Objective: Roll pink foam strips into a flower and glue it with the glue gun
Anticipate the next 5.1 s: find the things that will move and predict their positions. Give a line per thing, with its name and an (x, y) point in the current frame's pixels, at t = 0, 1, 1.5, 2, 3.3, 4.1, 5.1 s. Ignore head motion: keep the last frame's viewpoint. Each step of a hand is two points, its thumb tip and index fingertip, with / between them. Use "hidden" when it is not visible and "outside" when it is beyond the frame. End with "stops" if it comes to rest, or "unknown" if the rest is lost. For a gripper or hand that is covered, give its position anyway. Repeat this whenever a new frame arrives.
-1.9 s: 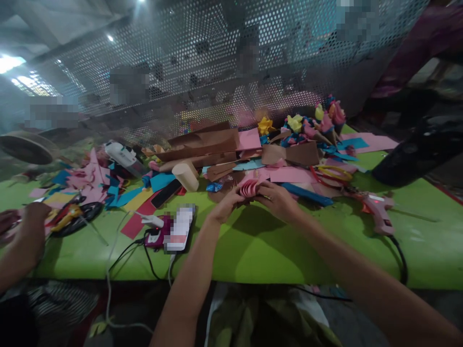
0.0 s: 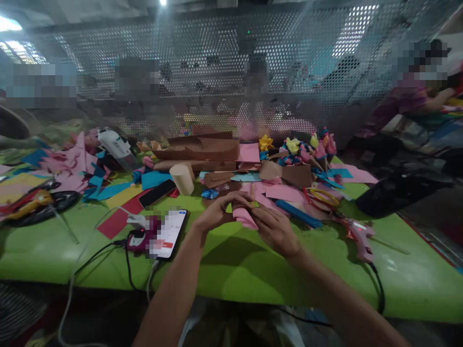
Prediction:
pink foam flower: (245, 217) (251, 200) (248, 202) (249, 202) (248, 199) (244, 196) (247, 204)
left hand: (246, 220)/(251, 208) (253, 214)/(253, 192) (252, 218)/(253, 198) (253, 217)/(254, 200) (254, 215)/(253, 196) (252, 207)/(249, 190) (250, 221)/(250, 207)
right hand: (253, 221)/(239, 219) (252, 208)/(245, 207) (250, 211)/(242, 207) (251, 211)/(244, 209) (253, 209)/(249, 208) (256, 206)/(256, 204) (251, 214)/(245, 212)

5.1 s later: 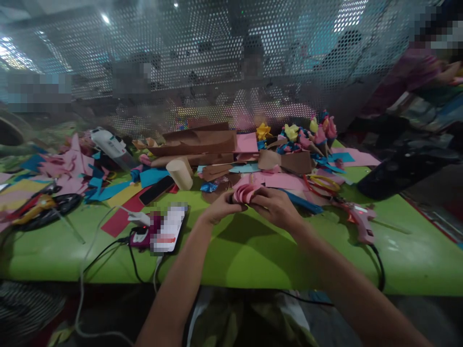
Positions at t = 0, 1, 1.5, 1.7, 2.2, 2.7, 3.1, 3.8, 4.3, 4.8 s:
left hand: (249, 211)/(249, 198) (247, 194)/(251, 189) (251, 194)/(253, 186) (251, 194)/(252, 186) (250, 194)/(252, 187) (250, 197)/(253, 190) (249, 200)/(256, 195) (247, 202)/(252, 196) stops

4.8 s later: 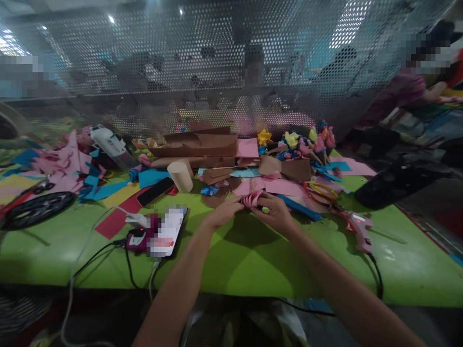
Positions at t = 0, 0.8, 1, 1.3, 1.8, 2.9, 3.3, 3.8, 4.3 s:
pink foam flower: (251, 200) (251, 198) (250, 198) (251, 198) (252, 199) (253, 199) (252, 199) (258, 190) (244, 200)
brown foam cone: hidden hidden hidden hidden hidden hidden hidden (245, 199) (235, 188)
small yellow-green stick: (265, 209) (265, 207) (265, 208) (264, 208) (265, 209) (267, 207) (267, 207) (264, 201) (263, 196)
left hand: (246, 206)/(255, 201) (247, 206)/(255, 193) (244, 207)/(254, 193) (242, 205)/(254, 194) (247, 202)/(255, 194) (244, 203)/(255, 192) (243, 202)/(251, 193) (247, 210)/(253, 190) (244, 195)/(241, 179)
right hand: (251, 207)/(245, 209) (254, 208)/(250, 210) (255, 206)/(248, 208) (255, 207)/(245, 206) (257, 207)/(244, 206) (256, 206)/(252, 208) (254, 206)/(250, 206) (258, 198)/(260, 201) (258, 199)/(260, 198)

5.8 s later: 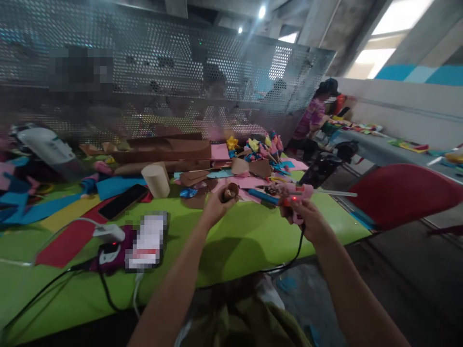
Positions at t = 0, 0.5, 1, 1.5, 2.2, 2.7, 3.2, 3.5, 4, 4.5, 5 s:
pink hot glue gun: (295, 195) (270, 196) (269, 195) (269, 196) (269, 196) (268, 196) (267, 197) stops
left hand: (240, 199)/(236, 191) (240, 200)/(237, 196) (238, 201)/(234, 199) (237, 200)/(233, 199) (235, 201)/(233, 198) (235, 199)/(233, 198) (235, 199)/(233, 198) (234, 200)/(233, 198) (231, 202)/(232, 197) stops
right hand: (287, 201)/(280, 205) (258, 204)/(265, 211) (260, 203)/(264, 209) (259, 204)/(264, 209) (259, 206)/(262, 209) (258, 204)/(255, 202) (258, 204)/(260, 206) (258, 205)/(262, 207) (258, 206)/(260, 207) (258, 206)/(260, 209) (257, 211)/(260, 214)

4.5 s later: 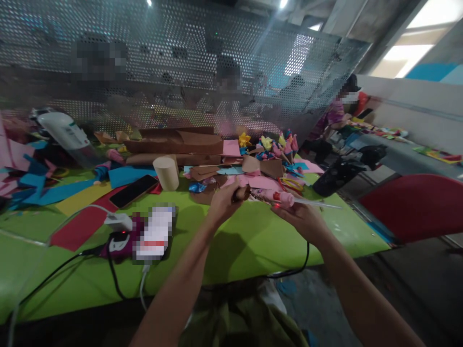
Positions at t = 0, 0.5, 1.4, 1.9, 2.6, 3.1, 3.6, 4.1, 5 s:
left hand: (240, 200)/(243, 193) (243, 202)/(242, 193) (242, 208)/(251, 192) (243, 208)/(250, 191) (245, 207)/(251, 192) (247, 205)/(253, 191) (248, 205)/(251, 194) stops
right hand: (271, 206)/(271, 209) (270, 212)/(272, 215) (275, 212)/(275, 214) (272, 211)/(279, 216) (271, 210)/(278, 214) (272, 209)/(274, 210) (275, 209)/(279, 212) stops

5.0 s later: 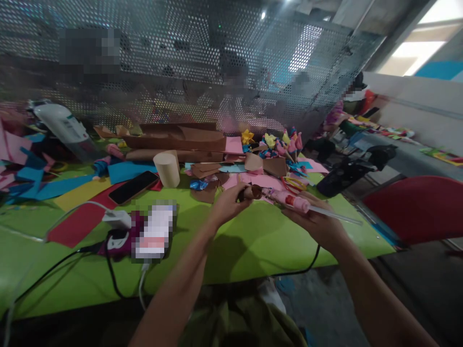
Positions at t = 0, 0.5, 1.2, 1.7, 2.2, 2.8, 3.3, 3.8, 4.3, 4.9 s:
brown foam cone: (250, 193) (251, 192) (250, 192) (250, 192) (251, 192) (250, 192) (243, 188) (242, 182) (219, 173) (212, 175)
pink hot glue gun: (289, 200) (291, 200) (288, 201) (287, 198) (289, 200) (289, 201) (341, 191) (329, 207) (332, 214) (338, 215)
left hand: (250, 202)/(252, 192) (249, 200)/(251, 192) (249, 201)/(251, 191) (248, 201)/(250, 191) (249, 200)/(251, 191) (248, 200)/(250, 190) (249, 196)/(247, 184) (248, 192)/(246, 181) (231, 180)/(223, 174) (229, 179)/(220, 177)
right hand: (283, 210)/(287, 212) (283, 210)/(285, 211) (281, 210)/(284, 211) (282, 208)/(285, 212) (282, 209)/(285, 212) (282, 210)/(281, 207) (329, 195)/(325, 201) (324, 204)/(323, 212) (328, 210)/(337, 222) (229, 199)/(227, 194)

